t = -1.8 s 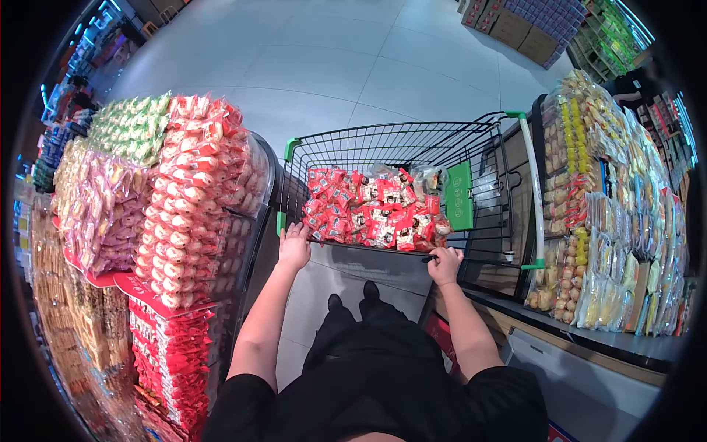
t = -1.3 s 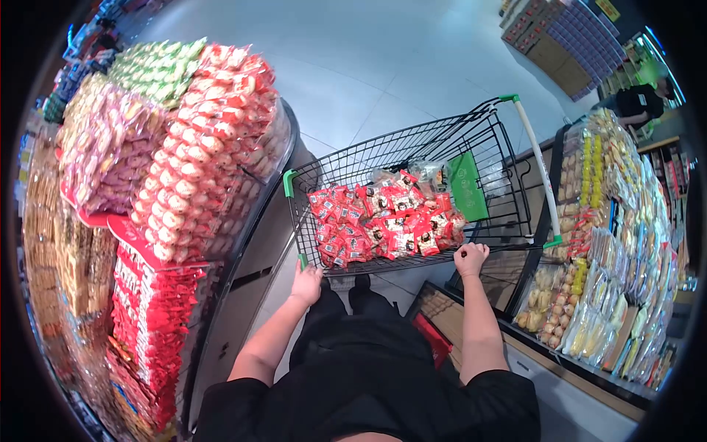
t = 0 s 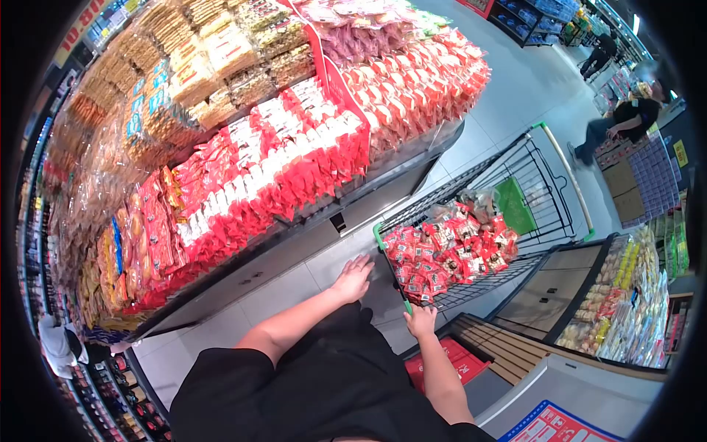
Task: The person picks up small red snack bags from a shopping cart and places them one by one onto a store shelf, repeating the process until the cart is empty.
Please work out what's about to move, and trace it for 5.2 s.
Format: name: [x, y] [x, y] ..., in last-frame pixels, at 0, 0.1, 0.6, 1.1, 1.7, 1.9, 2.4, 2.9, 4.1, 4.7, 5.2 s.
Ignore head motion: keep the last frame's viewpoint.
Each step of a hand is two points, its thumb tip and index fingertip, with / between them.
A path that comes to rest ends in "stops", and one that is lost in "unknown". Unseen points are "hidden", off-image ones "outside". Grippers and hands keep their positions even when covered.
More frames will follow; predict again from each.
black wire shopping cart with green trim: [475, 232] [471, 237] [436, 245] [399, 242] [382, 235] [386, 230] [382, 214] [380, 224] stops
small red snack bag: hidden hidden hidden hidden hidden hidden hidden hidden [184, 313] [114, 284] [125, 270]
left hand: [367, 285]/[373, 264] [366, 292]/[372, 270] [349, 305]/[358, 282] [320, 297]/[331, 277] [316, 275]/[316, 265] [322, 275]/[318, 272] [323, 270]/[323, 269] [324, 270]/[325, 266] [208, 291]/[230, 305] [124, 285]/[150, 262] [127, 276]/[151, 255]
right hand: [405, 313]/[412, 304] [400, 318]/[407, 309] [381, 335]/[387, 326] [353, 329]/[360, 319] [323, 311]/[333, 309] [337, 293]/[346, 296] [363, 269]/[386, 259] [356, 269]/[378, 264] [205, 325]/[207, 305] [143, 305]/[138, 284] [167, 272]/[153, 262]

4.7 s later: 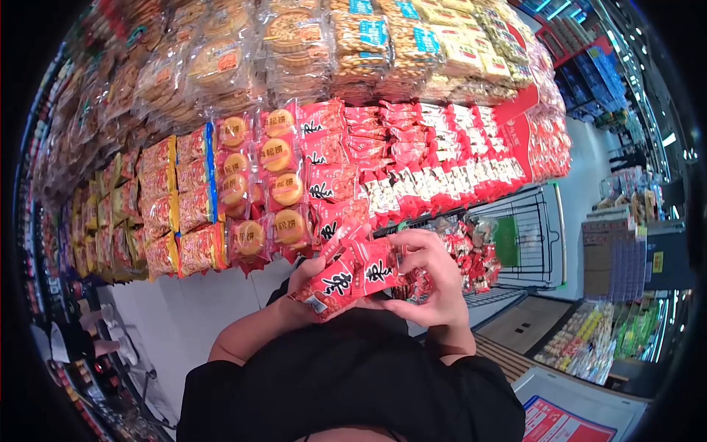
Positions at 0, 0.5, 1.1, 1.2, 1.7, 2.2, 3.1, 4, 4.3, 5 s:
small red snack bag: [373, 269] [399, 246] [423, 186] [425, 184] [370, 120] [361, 122] [367, 120] stops
small red snack bag: [331, 285] [363, 268] [385, 255] [383, 256] [397, 265] [400, 268] [390, 265] [407, 267] [410, 162] [370, 152]
small red snack bag: hidden hidden [359, 284] [356, 285] [372, 294] [376, 297] [369, 296] [382, 311] [373, 308] [370, 313]
left hand: [320, 262]/[369, 230] [348, 249]/[389, 223] [359, 255]/[390, 210] [360, 255]/[391, 214] [372, 274]/[399, 228] [375, 277]/[400, 230] [360, 278]/[385, 226] [398, 293]/[402, 243] [384, 293]/[404, 268] [380, 296]/[400, 276]
right hand: [387, 301]/[405, 270] [420, 253]/[431, 240] [428, 204]/[422, 184] [431, 194]/[426, 181] [379, 117]/[382, 110] [376, 133]/[378, 122] [400, 280]/[397, 245] [414, 279]/[420, 262] [426, 173]/[431, 162] [381, 166]/[384, 163]

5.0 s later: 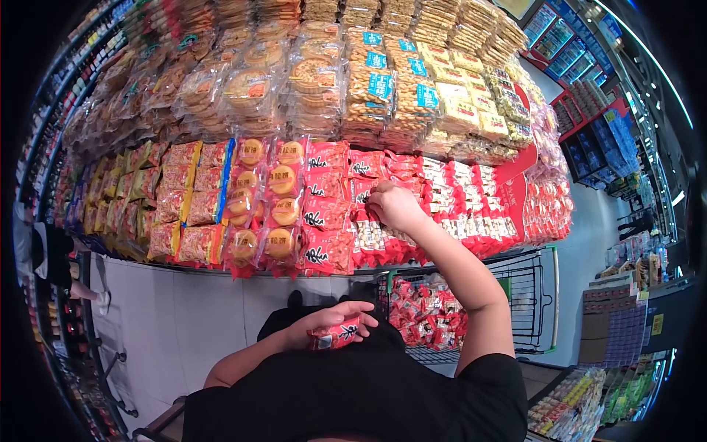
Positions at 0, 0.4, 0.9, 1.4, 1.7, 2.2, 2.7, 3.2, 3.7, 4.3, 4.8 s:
small red snack bag: [336, 335] [336, 334] [335, 325] [330, 280] [356, 271] [363, 277] [373, 280] [369, 274] [363, 277] [370, 218] [367, 213]
left hand: [347, 320]/[371, 308] [346, 320]/[373, 309] [343, 302]/[376, 299] [318, 253]/[341, 228] [339, 258]/[341, 225] [342, 264]/[356, 235] [357, 292]/[362, 287] [342, 274]/[344, 279] [341, 274]/[338, 282] [357, 293]/[365, 274] [363, 303]/[375, 289]
right hand: [375, 208]/[377, 206] [369, 200]/[373, 196] [379, 200]/[381, 192] [357, 323]/[359, 284] [354, 306]/[366, 271] [389, 295]/[380, 290] [404, 273]/[401, 257] [391, 281]/[400, 244] [371, 294]/[376, 260] [383, 229]/[378, 207] [377, 223]/[370, 204]

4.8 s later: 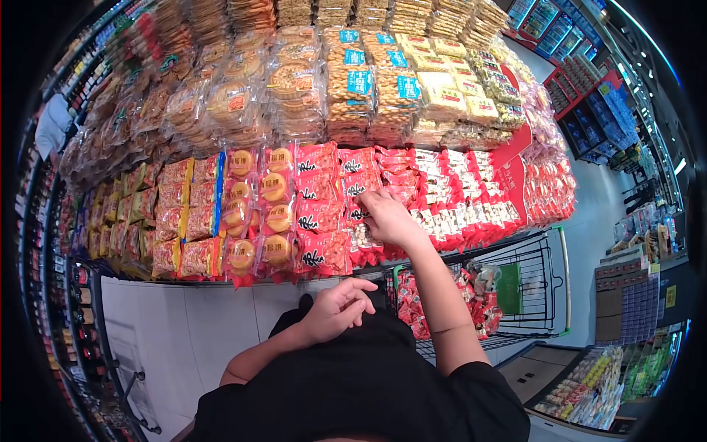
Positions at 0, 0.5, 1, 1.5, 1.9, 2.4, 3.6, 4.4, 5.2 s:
left hand: [362, 303]/[373, 287] [366, 304]/[377, 292] [367, 306]/[379, 295] [360, 324]/[374, 316] [365, 341]/[380, 337] [411, 318]/[417, 308] [407, 300]/[407, 296] [407, 302]/[406, 299] [447, 287]/[453, 292]
right hand: [372, 220]/[363, 202] [365, 229]/[358, 204] [363, 228]/[361, 199] [383, 248]/[380, 221] [418, 319]/[422, 308] [413, 342]/[416, 339] [399, 318]/[412, 299] [399, 312]/[402, 302] [460, 296]/[467, 285]

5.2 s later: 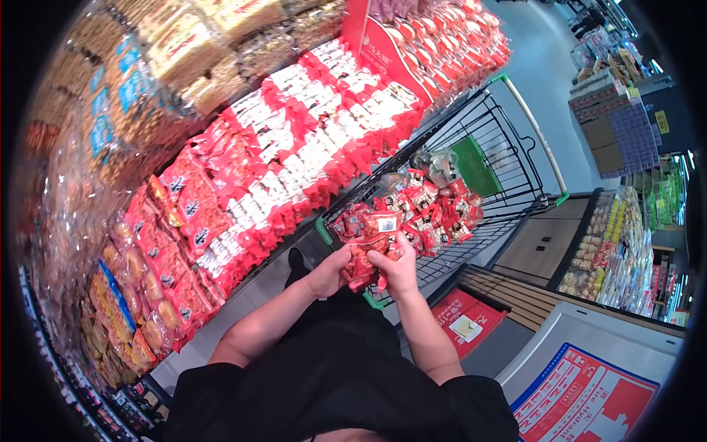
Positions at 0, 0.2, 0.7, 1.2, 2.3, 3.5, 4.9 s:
small red snack bag: [379, 230] [349, 255] [298, 289] [284, 321] [248, 235] [218, 262] [229, 251]
small red snack bag: hidden hidden hidden [285, 362] hidden [277, 368] [295, 327]
small red snack bag: [358, 263] [322, 286] [267, 329] [260, 349] hidden [252, 352] [258, 304]
left hand: [348, 249]/[370, 240] [335, 305]/[348, 266] [284, 352]/[296, 308] [272, 378]/[292, 348] unknown
right hand: [370, 253]/[378, 229] [329, 284]/[346, 257] [279, 321]/[277, 293] [255, 374]/[235, 315] [218, 245]/[227, 222] [217, 310]/[168, 290] [325, 324]/[332, 302]

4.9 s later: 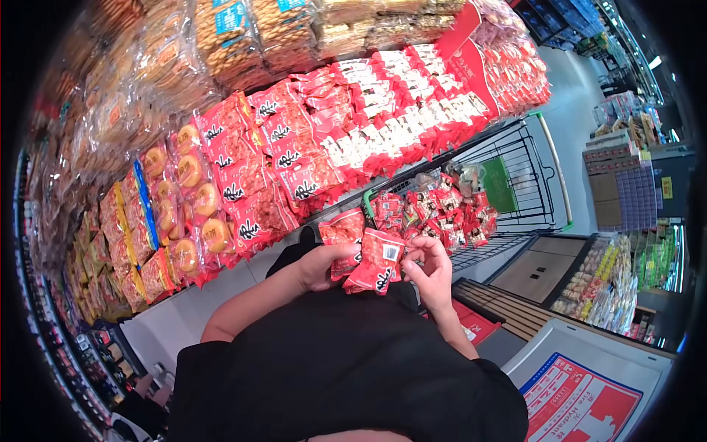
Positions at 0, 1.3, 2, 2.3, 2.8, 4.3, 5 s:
small red snack bag: [376, 263] [400, 236] [381, 187] [333, 92] [312, 85] [308, 79] [308, 79]
small red snack bag: [342, 234] [349, 253] [350, 261] [345, 265] [326, 260] [366, 151] [327, 108]
small red snack bag: hidden [368, 272] [368, 268] [363, 272] [347, 267] [366, 258] [359, 264]
left hand: [361, 251]/[384, 245] [368, 273]/[382, 251] [364, 284]/[380, 256] [359, 286]/[372, 264] [342, 281]/[355, 261] [368, 264]/[381, 238] [361, 270]/[372, 245]
right hand: [407, 262]/[416, 243] [421, 220]/[399, 217] [379, 197]/[376, 170] [350, 102]/[350, 85] [323, 94]/[326, 72] [387, 124]/[383, 119] [349, 103]/[348, 96]

